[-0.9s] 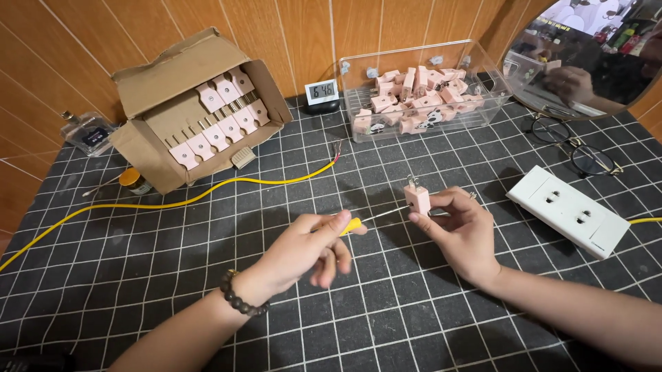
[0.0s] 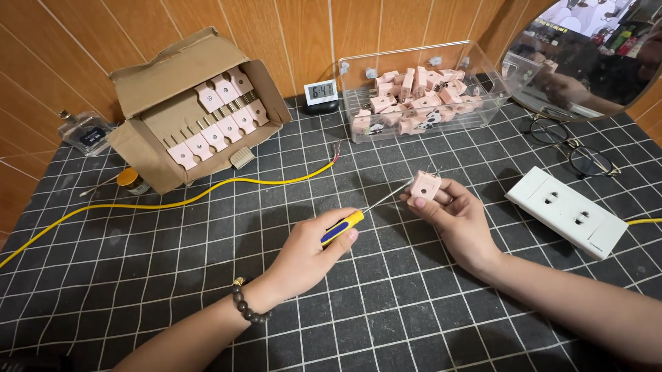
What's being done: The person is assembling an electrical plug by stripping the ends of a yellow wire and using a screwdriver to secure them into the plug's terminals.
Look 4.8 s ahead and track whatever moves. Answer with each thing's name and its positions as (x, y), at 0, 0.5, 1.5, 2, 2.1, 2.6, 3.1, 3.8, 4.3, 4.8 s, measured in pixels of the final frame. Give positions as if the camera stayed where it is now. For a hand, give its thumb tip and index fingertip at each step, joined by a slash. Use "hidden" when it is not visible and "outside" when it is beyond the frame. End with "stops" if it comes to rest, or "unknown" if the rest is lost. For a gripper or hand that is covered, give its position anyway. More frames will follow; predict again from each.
yellow and blue screwdriver: (355, 218) (362, 234) (355, 226) (346, 230) stops
pink electrical plug: (425, 186) (422, 189) (418, 207) (417, 196) (408, 205) (372, 252) (308, 185) (223, 129) (192, 108) (193, 109)
left hand: (355, 233)/(359, 212) (363, 244)/(369, 243) (347, 230)/(353, 218) (343, 237)/(341, 227) (347, 235)/(346, 221) (368, 264)/(368, 248) (312, 197)/(310, 176) (209, 127)/(191, 125) (195, 119)/(179, 120) (221, 135)/(226, 141)
right hand: (413, 199)/(418, 181) (417, 209)/(411, 186) (412, 223)/(418, 205) (406, 211)/(413, 201) (400, 223)/(405, 208) (390, 272)/(383, 232) (396, 249)/(388, 225) (395, 253)/(387, 241) stops

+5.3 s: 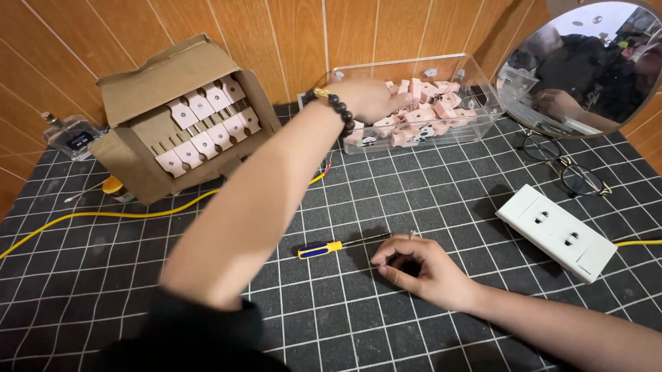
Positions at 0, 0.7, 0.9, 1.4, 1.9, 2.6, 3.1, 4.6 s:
yellow and blue screwdriver: (334, 246) (334, 246) (334, 246) (326, 238) (317, 229) (334, 254) (335, 246) (340, 236)
pink electrical plug: hidden hidden (381, 101) (381, 250) (399, 222) (400, 225) (399, 220) (407, 215)
left hand: (416, 96)/(397, 95) (383, 121)/(374, 115) (392, 97)/(358, 103) (381, 284)/(363, 254) (307, 234)/(319, 219) (331, 259)/(339, 245) (328, 255)/(337, 239) (331, 250)/(344, 227)
right hand: (380, 271)/(373, 266) (380, 271)/(372, 267) (380, 268)/(374, 264) (394, 256)/(372, 233) (415, 219)/(383, 207) (396, 239)/(387, 211) (414, 211)/(387, 206) (412, 228)/(396, 208)

